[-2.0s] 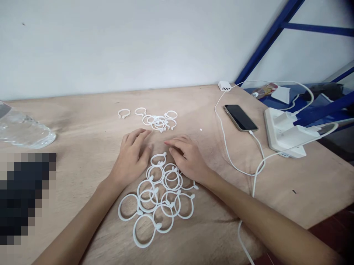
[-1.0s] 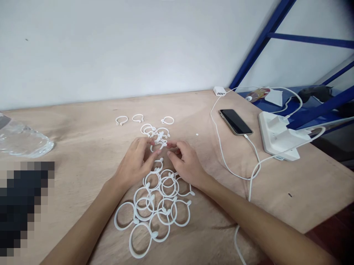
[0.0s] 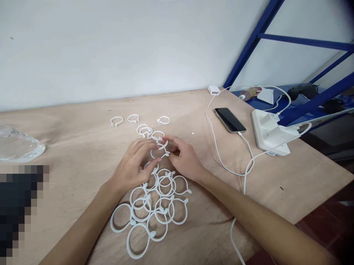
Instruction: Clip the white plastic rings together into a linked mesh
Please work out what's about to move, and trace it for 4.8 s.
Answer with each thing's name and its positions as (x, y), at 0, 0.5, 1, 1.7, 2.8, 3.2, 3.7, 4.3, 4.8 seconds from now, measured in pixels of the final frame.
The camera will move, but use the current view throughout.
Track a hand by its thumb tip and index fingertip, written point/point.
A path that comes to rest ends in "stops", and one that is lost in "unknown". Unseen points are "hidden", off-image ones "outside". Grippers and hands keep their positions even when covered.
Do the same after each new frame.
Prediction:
white plastic ring: (158, 151) (153, 148) (153, 151) (155, 155) (156, 163) hidden hidden hidden hidden
white plastic ring: (161, 143) (166, 145) (173, 132) (173, 132) (173, 132) (173, 141) (153, 143) (155, 153) (154, 155)
left hand: (158, 158)/(160, 149) (155, 152)/(158, 142) (158, 157)/(155, 140) (159, 160)/(160, 145) (163, 164)/(162, 158) (155, 153)/(158, 149) (151, 149)/(151, 152) (149, 151)/(149, 161) (147, 153)/(145, 163)
right hand: (171, 154)/(161, 139) (172, 143)/(168, 143) (171, 150)/(165, 138) (168, 154)/(163, 152) (173, 148)/(170, 133) (170, 148)/(165, 151) (165, 155)/(155, 152) (165, 154)/(159, 148) (167, 154)/(164, 156)

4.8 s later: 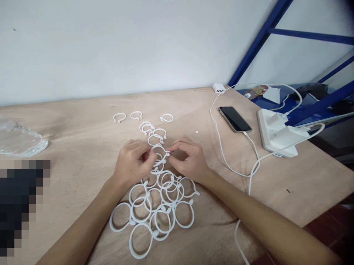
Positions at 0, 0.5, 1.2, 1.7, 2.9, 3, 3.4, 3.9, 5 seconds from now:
white plastic ring: (158, 153) (158, 152) (159, 153) (159, 155) (162, 159) (162, 159) (162, 159) hidden hidden
white plastic ring: (155, 140) (155, 140) (155, 140) (155, 140) (156, 144) (156, 146) (159, 149) (160, 152) hidden
left hand: (150, 151)/(148, 161) (153, 149)/(156, 144) (162, 159)/(166, 143) (163, 160)/(166, 149) (158, 150)/(157, 151) (158, 151)/(158, 150) (160, 156)/(164, 150) (161, 158)/(165, 150) (161, 156)/(164, 161)
right hand: (170, 153)/(167, 154) (168, 153)/(168, 155) (169, 153)/(167, 151) (167, 155)/(166, 155) (174, 148)/(164, 145) (173, 148)/(165, 143) (170, 151)/(166, 147) (170, 152)/(169, 150) (170, 145)/(162, 135)

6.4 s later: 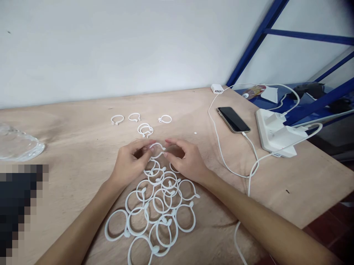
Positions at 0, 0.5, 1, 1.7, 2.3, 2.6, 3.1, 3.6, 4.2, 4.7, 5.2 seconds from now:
white plastic ring: (156, 149) (154, 151) (157, 152) (158, 152) (159, 156) (159, 159) (149, 161) hidden hidden hidden hidden
white plastic ring: (147, 130) (147, 130) (147, 130) (147, 130) (147, 130) (147, 130) (148, 131) (154, 141) (160, 148) (165, 146) (160, 149)
white plastic ring: (143, 128) (143, 128) (143, 128) (143, 128) (143, 128) (143, 128) (142, 128) (148, 138) (155, 143) (153, 145) hidden
left hand: (155, 148)/(156, 143) (148, 149)/(153, 143) (159, 154)/(156, 146) (161, 160)/(164, 145) (163, 163)/(164, 148) (165, 165)/(163, 152) (147, 144)/(151, 135) (152, 148)/(160, 146) (153, 147)/(154, 140) (147, 146)/(150, 148) (162, 159)/(161, 139)
right hand: (166, 153)/(163, 141) (161, 156)/(161, 150) (167, 154)/(163, 153) (170, 153)/(168, 152) (172, 154)/(174, 158) (172, 155)/(169, 156) (172, 153)/(161, 155) (171, 152)/(162, 152) (166, 151)/(163, 145) (174, 148)/(169, 141) (169, 151)/(165, 146)

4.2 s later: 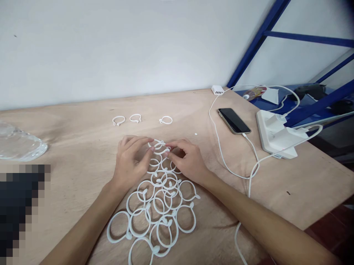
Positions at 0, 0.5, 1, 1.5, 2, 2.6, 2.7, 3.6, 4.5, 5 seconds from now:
white plastic ring: (160, 149) (166, 147) (160, 150) (159, 154) (160, 158) (165, 150) (169, 148) (169, 148) (169, 148) hidden
white plastic ring: (155, 144) (154, 146) hidden hidden hidden (147, 151) (149, 150) (160, 152) (155, 157) hidden
left hand: (153, 147)/(155, 141) (148, 147)/(151, 149) (163, 160)/(162, 140) (162, 162)/(165, 147) (163, 165)/(168, 152) (148, 149)/(153, 149) (150, 151)/(155, 149) (160, 158)/(167, 148) (161, 152)/(162, 150) (162, 127)/(163, 118)
right hand: (166, 152)/(163, 145) (174, 149)/(170, 142) (170, 152)/(165, 146) (168, 154)/(166, 153) (170, 159)/(173, 160) (177, 146)/(172, 142) (178, 145)/(173, 136) (169, 151)/(166, 149) (170, 150)/(164, 147) (168, 151)/(164, 154)

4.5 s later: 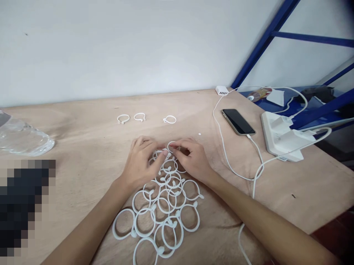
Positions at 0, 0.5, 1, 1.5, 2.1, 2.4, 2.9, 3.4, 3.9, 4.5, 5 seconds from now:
white plastic ring: (170, 119) (171, 118) (158, 141) (160, 153) (159, 158) (161, 161) (163, 163) (162, 170) (162, 172) stops
left hand: (166, 151)/(167, 149) (167, 126)/(168, 117) (158, 149)/(159, 148) (168, 161)/(160, 143) (164, 161)/(161, 149) (165, 165)/(165, 152) (167, 168)/(170, 155) (171, 171)/(165, 162) (168, 173)/(166, 166) (167, 173)/(170, 168) (168, 174)/(168, 171)
right hand: (174, 149)/(169, 146) (172, 150)/(169, 153) (169, 155)/(164, 146) (168, 159)/(164, 165) (172, 155)/(170, 151) (173, 159)/(168, 159) (174, 161)/(172, 165) (174, 164)/(175, 169) (173, 166)/(174, 171) stops

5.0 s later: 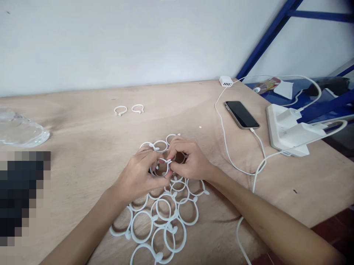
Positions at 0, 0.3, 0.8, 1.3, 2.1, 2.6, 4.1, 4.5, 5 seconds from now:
white plastic ring: (160, 167) (160, 168) (160, 169) (161, 169) (138, 195) stops
white plastic ring: (121, 110) (121, 110) (121, 110) (121, 110) (121, 110) (134, 122) (155, 151) (156, 153) (160, 151)
left hand: (165, 167)/(165, 165) (165, 166)/(167, 166) (165, 167)/(168, 167) (169, 166)/(167, 161) (126, 124)/(119, 109) (134, 126)/(135, 127) (162, 157)/(161, 144) (168, 164)/(166, 150) (166, 158)/(165, 144)
right hand: (173, 161)/(172, 165) (171, 161)/(173, 166) (173, 161)/(175, 169) (171, 161)/(174, 168) (170, 155)/(168, 161) (171, 155)/(168, 160) (168, 156)/(161, 147) (169, 156)/(164, 151) (171, 151)/(169, 148)

